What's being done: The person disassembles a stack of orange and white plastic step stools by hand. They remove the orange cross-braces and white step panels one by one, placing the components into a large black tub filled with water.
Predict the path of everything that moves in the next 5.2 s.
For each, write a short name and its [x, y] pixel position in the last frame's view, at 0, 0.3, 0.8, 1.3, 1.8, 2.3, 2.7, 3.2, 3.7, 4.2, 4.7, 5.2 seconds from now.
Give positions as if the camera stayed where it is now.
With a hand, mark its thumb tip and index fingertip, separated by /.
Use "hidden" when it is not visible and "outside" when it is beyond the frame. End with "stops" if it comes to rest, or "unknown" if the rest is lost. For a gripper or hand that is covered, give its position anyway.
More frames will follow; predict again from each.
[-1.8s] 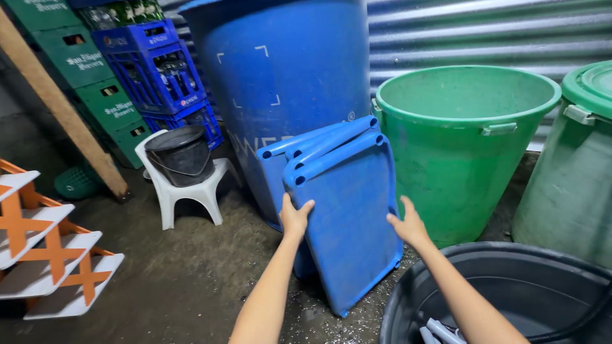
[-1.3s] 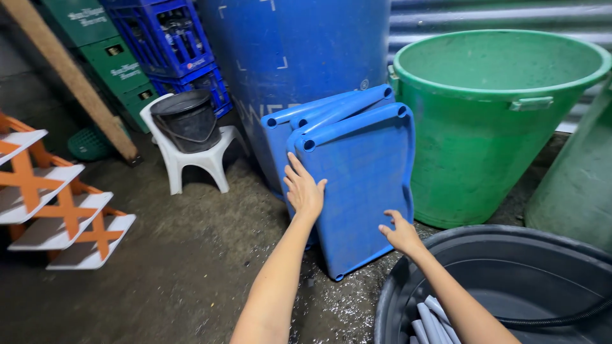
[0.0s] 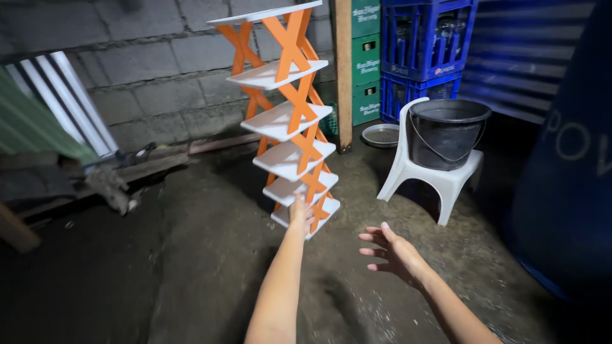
orange and white tiered rack: [285, 124] [285, 124] [283, 132] [318, 143] [329, 169] [371, 205] [449, 244] [447, 245] [442, 245] [441, 263] [434, 330] outside
white plastic panel: [308, 218] [308, 218] [297, 220] [304, 249] [340, 301] outside outside outside outside outside outside outside
white plastic panel: [298, 187] [298, 187] [289, 193] [305, 222] [334, 263] [377, 327] outside outside outside outside outside outside
left hand: [296, 192]/[308, 201] [286, 183]/[291, 190] [292, 181]/[294, 183] [332, 210]/[329, 211] [381, 237]/[377, 240] [435, 304]/[440, 305] outside outside outside outside/[527, 339] [466, 335]/[469, 332] outside/[475, 341]
right hand: [384, 224]/[366, 231] [356, 202]/[341, 214] [361, 228]/[354, 243] [368, 209]/[378, 204] [384, 224]/[402, 215] [451, 298]/[450, 281] outside outside outside outside outside outside

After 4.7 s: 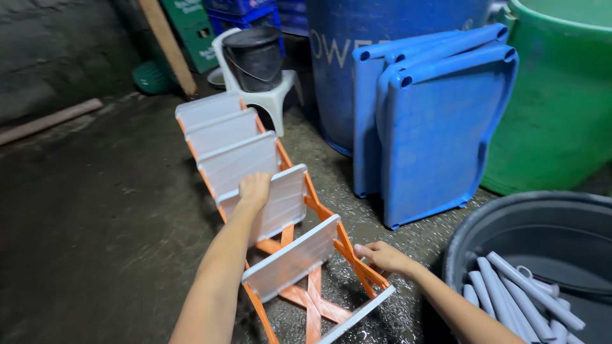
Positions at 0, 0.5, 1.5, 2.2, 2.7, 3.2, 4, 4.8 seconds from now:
orange and white tiered rack: [263, 196] [265, 197] [259, 180] [265, 187] [279, 196] [288, 194] [265, 205] [257, 208]
white plastic panel: [356, 317] [351, 304] [377, 240] [395, 258] [382, 263] [368, 263] [368, 291] [364, 267]
white plastic panel: [292, 258] [314, 243] [325, 212] [327, 212] [324, 225] [330, 229] [310, 235] [310, 240]
orange X-shaped brace: [359, 263] [360, 231] [368, 199] [375, 203] [378, 214] [381, 213] [351, 223] [332, 242]
orange X-shaped brace: [314, 302] [330, 288] hidden [352, 257] [350, 262] [354, 260] hidden [359, 219]
orange X-shaped brace: [260, 315] [299, 302] [328, 259] [332, 265] [321, 279] [327, 285] [316, 301] [321, 280]
left hand: [265, 182]/[270, 181] [276, 193]/[277, 186] [347, 284]/[353, 273] [355, 284]/[352, 270] [310, 288]/[331, 284] [341, 192]/[349, 169] [285, 222]/[282, 223] [350, 201]/[355, 195]
right hand: [359, 248]/[360, 258] [360, 253]/[364, 247] [365, 282]/[358, 262] [388, 313]/[379, 304] [435, 230]/[438, 210] [400, 230]/[401, 218] [389, 248]/[386, 243] [400, 221]/[379, 206]

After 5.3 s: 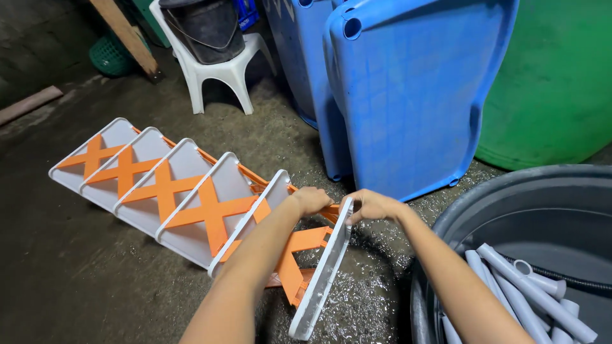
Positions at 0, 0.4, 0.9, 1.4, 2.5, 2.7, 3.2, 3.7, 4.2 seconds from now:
orange and white tiered rack: [191, 201] [188, 199] [181, 213] [177, 216] [168, 213] [170, 219] [142, 207] [152, 211] [152, 211]
white plastic panel: [323, 268] [321, 275] [317, 285] [324, 297] [321, 304] [325, 308] [335, 317] [368, 236] [414, 172]
white plastic panel: [253, 220] [255, 219] [253, 215] [258, 217] [250, 243] [253, 242] [202, 222] [218, 254] [218, 254]
orange X-shaped brace: [287, 250] [283, 249] [269, 267] [267, 263] [227, 278] [231, 287] [184, 255] [222, 266] [222, 266]
orange X-shaped brace: [325, 208] [331, 208] [319, 201] [328, 211] [312, 226] [313, 230] [280, 207] [284, 225] [284, 225]
orange X-shaped brace: [277, 280] [282, 274] [288, 267] [294, 274] hidden hidden [261, 272] [249, 284] [249, 284]
left hand: [322, 205]/[326, 208] [321, 208]/[334, 208] [316, 203]/[323, 203] [312, 213]/[324, 207] [295, 228]/[323, 217] [323, 238]/[345, 227] [286, 218]/[299, 214] [339, 171]/[347, 192] [375, 170]/[369, 166]
right hand: [347, 224]/[342, 216] [353, 225]/[344, 214] [353, 236]/[344, 205] [351, 231]/[354, 219] [356, 246]/[345, 235] [355, 248]/[343, 238] [370, 260]/[361, 251] [420, 202]/[412, 193] [446, 176]/[461, 140]

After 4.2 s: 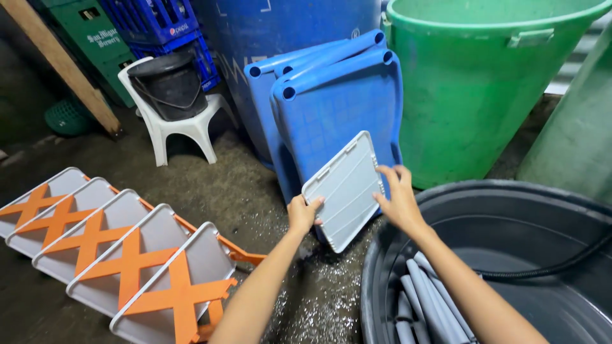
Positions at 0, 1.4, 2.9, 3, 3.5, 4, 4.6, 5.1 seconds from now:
orange and white tiered rack: [115, 253] [115, 253] [108, 252] [105, 253] [113, 249] [113, 249] [88, 247] [209, 246]
white plastic panel: [177, 287] [177, 287] [181, 284] [180, 287] [178, 287] [178, 287] [156, 293] [182, 279]
orange X-shaped brace: [182, 296] [182, 296] [282, 291] [288, 283] [405, 254] [410, 284] stops
orange X-shaped brace: [244, 255] [244, 255] [248, 252] [246, 256] [243, 254] [243, 254] [240, 271] [283, 273]
left hand: [324, 197]/[320, 195] [330, 213]/[298, 210] [166, 268]/[167, 254] [179, 260]/[177, 239] [302, 249]/[303, 245] [283, 249]/[288, 244] [204, 242]/[206, 223] [229, 234]/[231, 214]
right hand: [374, 195]/[378, 166] [353, 212]/[360, 187] [276, 298]/[267, 267] [283, 291]/[271, 260] [396, 250]/[404, 227] [362, 249]/[361, 234] [230, 280]/[242, 270] [279, 276]/[284, 277]

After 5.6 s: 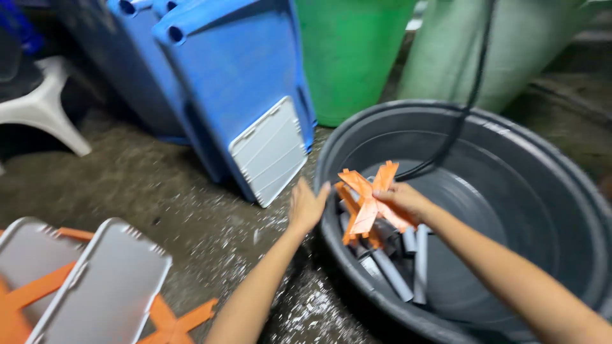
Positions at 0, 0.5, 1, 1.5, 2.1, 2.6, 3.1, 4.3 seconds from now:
orange and white tiered rack: [48, 287] [48, 287] [48, 287] [48, 287] outside outside outside outside
white plastic panel: [105, 287] [105, 287] [105, 287] [105, 287] [106, 302] [120, 290] [114, 293] [220, 231]
orange X-shaped brace: [371, 198] [388, 211] [379, 206] [371, 211] stops
orange X-shaped brace: [175, 325] [175, 325] [175, 325] [175, 325] [180, 325] [192, 321] [195, 336] [371, 181]
large black plastic tub: [459, 220] [461, 222] [467, 221] outside stops
left hand: [327, 188]/[301, 179] [320, 195]/[306, 194] [315, 182]/[292, 180] [168, 234]/[172, 228] [49, 343]/[35, 342] outside outside [179, 200]/[167, 192]
right hand: [373, 192]/[368, 196] [412, 233]/[413, 223] [370, 208]/[373, 193] [205, 242]/[200, 241] [167, 334]/[169, 305] [171, 335]/[178, 305] outside/[179, 340] [361, 152]/[365, 153]

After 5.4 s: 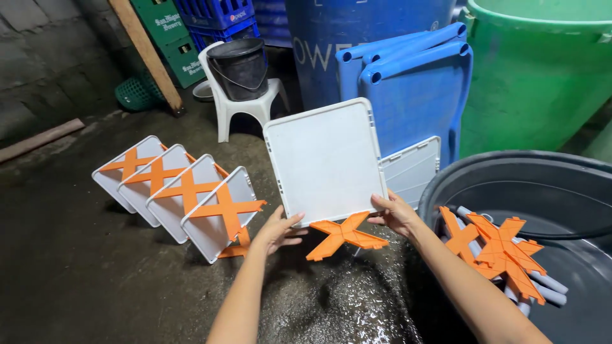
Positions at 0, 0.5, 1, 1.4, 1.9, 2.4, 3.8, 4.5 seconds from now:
white plastic panel: [325, 162] [326, 154] [317, 208] [331, 210] [352, 202] [349, 207] [289, 209] [379, 169]
orange X-shaped brace: [344, 234] [329, 222] [317, 235] [309, 245] [328, 239] [340, 250] [362, 238] [492, 236]
left hand: [299, 213]/[293, 208] [288, 181]/[284, 173] [294, 218]/[302, 201] [293, 218]/[302, 216] [314, 215]/[325, 206] [327, 185]/[325, 189] [271, 216]/[268, 210] [353, 169]/[350, 160]
right hand: [374, 196]/[370, 188] [331, 199]/[320, 211] [311, 227]/[296, 228] [301, 242]/[295, 231] [320, 236]/[315, 225] [312, 224]/[314, 232] [347, 227]/[328, 222] [489, 196]/[510, 200]

